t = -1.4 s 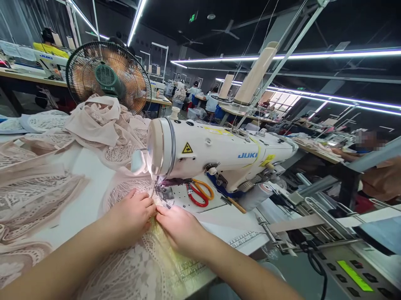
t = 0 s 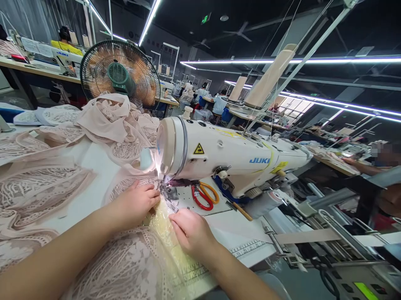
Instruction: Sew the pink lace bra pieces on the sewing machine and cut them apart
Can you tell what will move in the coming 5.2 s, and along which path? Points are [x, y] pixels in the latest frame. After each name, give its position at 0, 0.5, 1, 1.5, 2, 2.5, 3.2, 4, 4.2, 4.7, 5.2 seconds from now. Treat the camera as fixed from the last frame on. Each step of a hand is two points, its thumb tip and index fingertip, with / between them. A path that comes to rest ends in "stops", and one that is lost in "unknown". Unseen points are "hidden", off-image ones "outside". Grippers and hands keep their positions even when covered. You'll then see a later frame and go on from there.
pink lace bra piece: [133, 238] [130, 231] [129, 231] [129, 232] [137, 228] [140, 224] [143, 224] [143, 221] [143, 219] stops
left hand: [145, 207]/[160, 202] [149, 191]/[158, 194] [157, 218]/[150, 226] [159, 193]/[148, 195] [137, 206]/[152, 203] [144, 214]/[146, 218] [159, 221]/[162, 221] [159, 219]/[162, 211] [159, 217]/[162, 204] [161, 215]/[162, 205] [161, 214]/[163, 200]
right hand: [176, 221]/[169, 223] [176, 222]/[169, 226] [182, 232]/[174, 231] [150, 262]/[148, 235] [166, 234]/[162, 213] [166, 229]/[166, 206] [173, 222]/[169, 226] [170, 231]/[165, 211] [172, 230]/[165, 212] [172, 224]/[166, 208] [172, 228]/[165, 209]

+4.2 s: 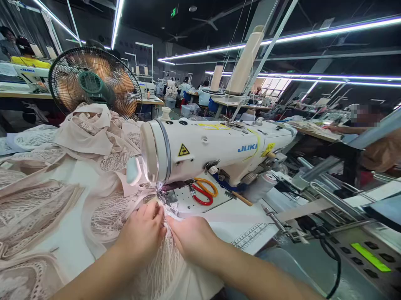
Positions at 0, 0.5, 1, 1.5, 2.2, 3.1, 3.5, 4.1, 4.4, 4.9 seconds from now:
left hand: [161, 225]/[161, 211] [162, 223]/[162, 212] [162, 222]/[162, 207] [162, 223]/[162, 208] [157, 220]/[159, 205] [161, 224]/[157, 230] [162, 222]/[163, 210] [163, 219]/[163, 213] [162, 220]/[161, 217] [163, 222]/[163, 216]
right hand: [176, 236]/[166, 218] [175, 230]/[166, 214] [176, 234]/[166, 215] [174, 231]/[165, 214] [174, 229]/[166, 215] [173, 228]/[165, 214] [173, 228]/[165, 213] stops

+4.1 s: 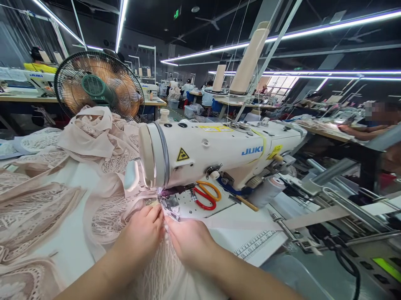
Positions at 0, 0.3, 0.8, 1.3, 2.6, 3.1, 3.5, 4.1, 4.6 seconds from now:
left hand: [163, 224]/[163, 217] [162, 226]/[162, 221] [163, 227]/[164, 221] [165, 222]/[163, 216] [148, 225]/[155, 227] [147, 230]/[158, 226] [156, 236]/[153, 224] [147, 263]/[150, 223] [133, 239]/[141, 212]
right hand: [173, 237]/[164, 215] [173, 236]/[165, 217] [173, 235]/[165, 214] [173, 234]/[165, 212] [173, 238]/[164, 213] [172, 240]/[166, 213] [172, 238]/[164, 211] [193, 246]/[172, 229] [186, 239]/[168, 217]

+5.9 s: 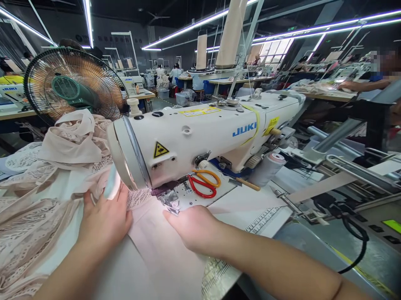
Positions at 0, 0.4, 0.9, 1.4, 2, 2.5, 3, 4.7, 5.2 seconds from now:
pink lace bra piece: [141, 221] [135, 213] [124, 211] [115, 205] [110, 202] [110, 200] [106, 198] [112, 168] [113, 165]
left hand: [125, 204]/[126, 191] [162, 251]/[173, 230] [162, 257]/[174, 233] [161, 248]/[171, 235] [158, 236]/[170, 229] unknown
right hand: [189, 237]/[167, 214] [192, 243]/[181, 237] [216, 255]/[195, 252] [201, 247]/[186, 242] [192, 238]/[176, 227] [188, 233]/[170, 218] [188, 234]/[167, 209] unknown

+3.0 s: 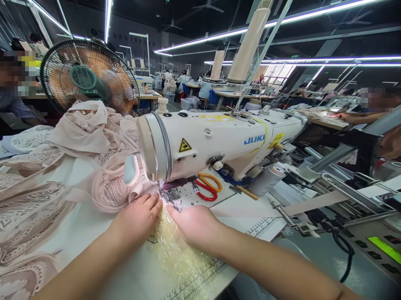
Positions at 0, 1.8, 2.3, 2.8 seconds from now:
pink lace bra piece: [119, 185] [121, 159] [124, 156] [117, 165]
pink lace bra piece: [30, 227] [30, 227] [30, 227] outside
left hand: [156, 214]/[162, 202] [126, 174]/[113, 156] [133, 169]/[132, 151] outside

